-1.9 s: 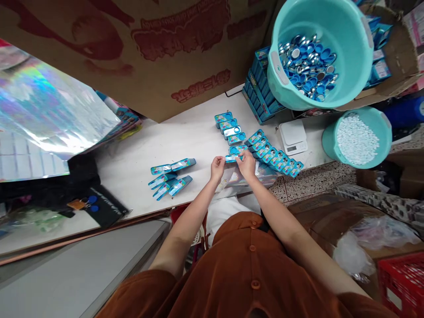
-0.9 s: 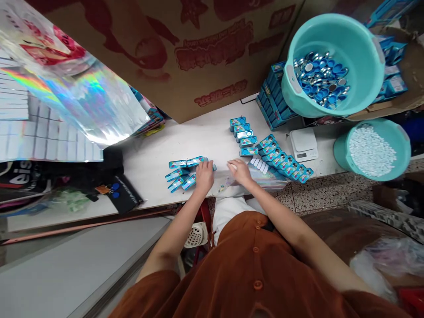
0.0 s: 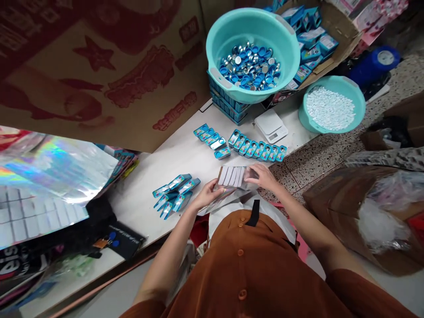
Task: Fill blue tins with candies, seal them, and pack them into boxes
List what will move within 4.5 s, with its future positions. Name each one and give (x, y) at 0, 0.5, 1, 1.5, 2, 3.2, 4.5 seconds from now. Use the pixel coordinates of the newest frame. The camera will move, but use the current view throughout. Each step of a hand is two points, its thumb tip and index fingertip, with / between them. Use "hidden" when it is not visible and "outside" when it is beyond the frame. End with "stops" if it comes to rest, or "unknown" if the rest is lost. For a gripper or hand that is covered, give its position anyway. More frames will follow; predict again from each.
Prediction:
holographic sticker sheet: (233, 179) (230, 186) (230, 192) (226, 201) (229, 208) (232, 187) (228, 174)
left hand: (224, 189)/(225, 185) (228, 191)/(228, 176) (231, 189)/(231, 187) (233, 199)/(232, 192) (239, 204)/(235, 201) (227, 175)/(230, 174) (212, 154)/(212, 156)
right hand: (245, 181)/(246, 169) (235, 191)/(238, 189) (236, 191)/(232, 180) (235, 194)/(233, 194) (238, 203)/(238, 200) (239, 190)/(238, 191) (222, 150)/(224, 151)

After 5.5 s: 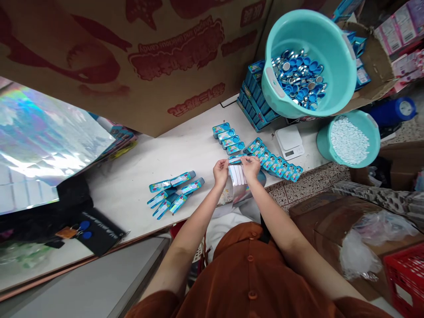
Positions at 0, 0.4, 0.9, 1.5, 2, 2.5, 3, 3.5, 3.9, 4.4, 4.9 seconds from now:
small blue candy box: (235, 159) (236, 159) (237, 158) (238, 157) (199, 168) stops
holographic sticker sheet: (240, 182) (240, 182) (240, 182) (247, 194) (246, 199) (246, 210) (239, 207) (240, 217) (234, 221) stops
left hand: (228, 160)/(227, 162) (229, 160)/(228, 161) (227, 162)/(223, 160) (233, 166)/(234, 165) (208, 178)/(209, 172) (248, 200)/(250, 192) (252, 209)/(255, 197) (249, 205)/(247, 203) stops
right hand: (243, 157)/(243, 158) (243, 158)/(245, 158) (244, 158)/(245, 160) (248, 182)/(249, 183) (252, 184)/(251, 186) (255, 196)/(252, 194) (255, 205)/(250, 201) (253, 203)/(251, 197) (251, 205)/(245, 200) (252, 204)/(247, 196) (251, 207)/(247, 202)

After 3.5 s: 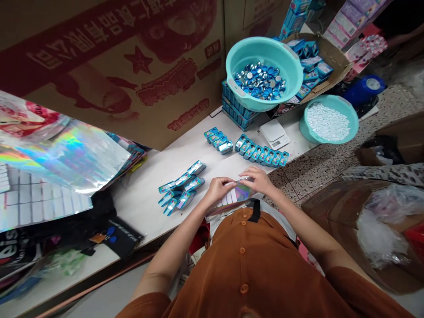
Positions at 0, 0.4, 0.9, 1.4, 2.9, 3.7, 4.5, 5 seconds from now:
small blue candy box: (225, 148) (225, 148) (225, 148) (225, 148) (225, 148) (226, 147) (218, 160) (216, 161)
holographic sticker sheet: (232, 196) (226, 200) (226, 199) (226, 200) (219, 172) stops
narrow holographic sticker: hidden hidden hidden hidden (224, 149) (239, 148) (244, 155) (242, 154)
left hand: (237, 184)/(237, 184) (238, 185)/(237, 184) (238, 184)/(237, 182) (238, 184)/(237, 182) (219, 151)/(220, 153) (221, 155)/(224, 151) (227, 166)/(223, 166) (215, 167)/(221, 159)
right hand: (240, 182)/(238, 178) (239, 184)/(234, 182) (240, 183)/(235, 178) (239, 185)/(235, 183) (228, 144)/(229, 146) (244, 146)/(245, 147) (250, 154)/(251, 153) (247, 152)/(248, 152)

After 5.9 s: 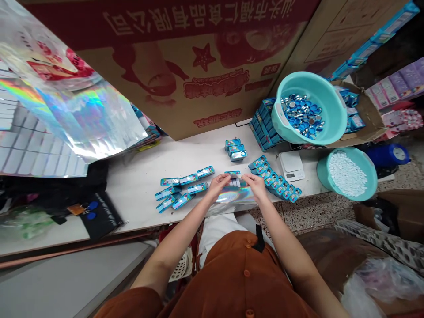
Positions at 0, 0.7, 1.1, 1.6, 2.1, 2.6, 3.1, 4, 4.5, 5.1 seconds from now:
small blue candy box: (233, 174) (230, 174) (230, 175) (231, 175) (231, 174) (215, 175) stops
small blue candy box: (238, 155) (238, 155) (238, 155) (238, 155) (238, 155) (239, 155) (236, 155) (226, 160) stops
small blue candy box: (233, 142) (233, 142) (233, 142) (233, 142) (233, 142) (238, 143) (237, 145) (251, 143) (253, 146) (244, 144)
holographic sticker sheet: (233, 194) (233, 194) (233, 194) (233, 194) (233, 194) (240, 184) (237, 183) (243, 190) (243, 190) (240, 192)
left hand: (230, 176)/(230, 176) (223, 173)/(222, 174) (223, 173)/(222, 174) (225, 173)/(222, 175) (223, 174)/(223, 173) (239, 162)/(243, 142) (244, 152)/(231, 141) (233, 166)/(248, 146) (253, 149)/(257, 141) (244, 149)/(248, 138)
right hand: (242, 176)/(242, 176) (235, 173)/(235, 173) (234, 173)/(234, 174) (233, 174)/(241, 173) (232, 173)/(240, 171) (222, 179)/(223, 171) (243, 184)/(242, 179) (241, 175)/(243, 172) (244, 180)/(243, 178) (244, 185)/(243, 182)

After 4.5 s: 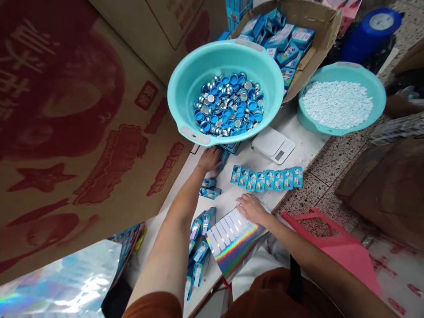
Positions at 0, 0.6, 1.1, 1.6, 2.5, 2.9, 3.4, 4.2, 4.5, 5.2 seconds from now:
small blue candy box: (209, 193) (209, 193) (209, 193) (215, 185) (238, 201) stops
small blue candy box: (209, 183) (209, 183) (204, 185) (209, 180) (228, 198) stops
small blue candy box: (223, 159) (213, 165) (205, 175) (206, 174) (225, 190) stops
holographic sticker sheet: (234, 238) (236, 241) (238, 243) (240, 247) (254, 286) outside outside outside outside outside
left hand: (223, 163)/(221, 151) (216, 170)/(211, 157) (206, 181)/(207, 170) (216, 193)/(213, 174) outside/(238, 295) outside outside outside outside outside
right hand: (237, 206)/(236, 201) (240, 211)/(238, 207) (243, 214)/(241, 210) (245, 216)/(244, 215) (253, 263)/(257, 258) outside outside outside outside outside

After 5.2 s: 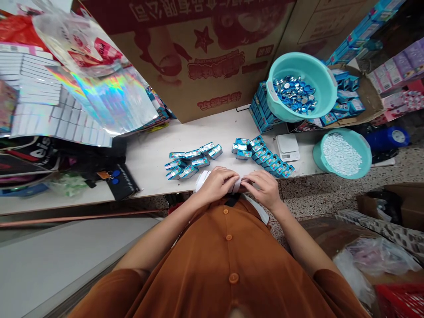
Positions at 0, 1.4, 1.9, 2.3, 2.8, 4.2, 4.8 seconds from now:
holographic sticker sheet: (225, 183) (226, 186) (226, 187) (227, 188) (231, 191) (231, 183) (230, 175)
narrow holographic sticker: hidden hidden hidden hidden hidden (254, 170) (239, 156)
left hand: (238, 178)/(240, 181) (243, 179)/(242, 182) (241, 191)/(244, 185) (240, 191)/(241, 190) (242, 188)/(244, 189) (234, 169)/(237, 168) (234, 155)/(233, 158)
right hand: (245, 184)/(242, 178) (248, 186)/(246, 182) (245, 191)/(246, 194) (245, 189)/(243, 184) (251, 192)/(244, 185) (262, 170)/(261, 172) (243, 155)/(243, 156)

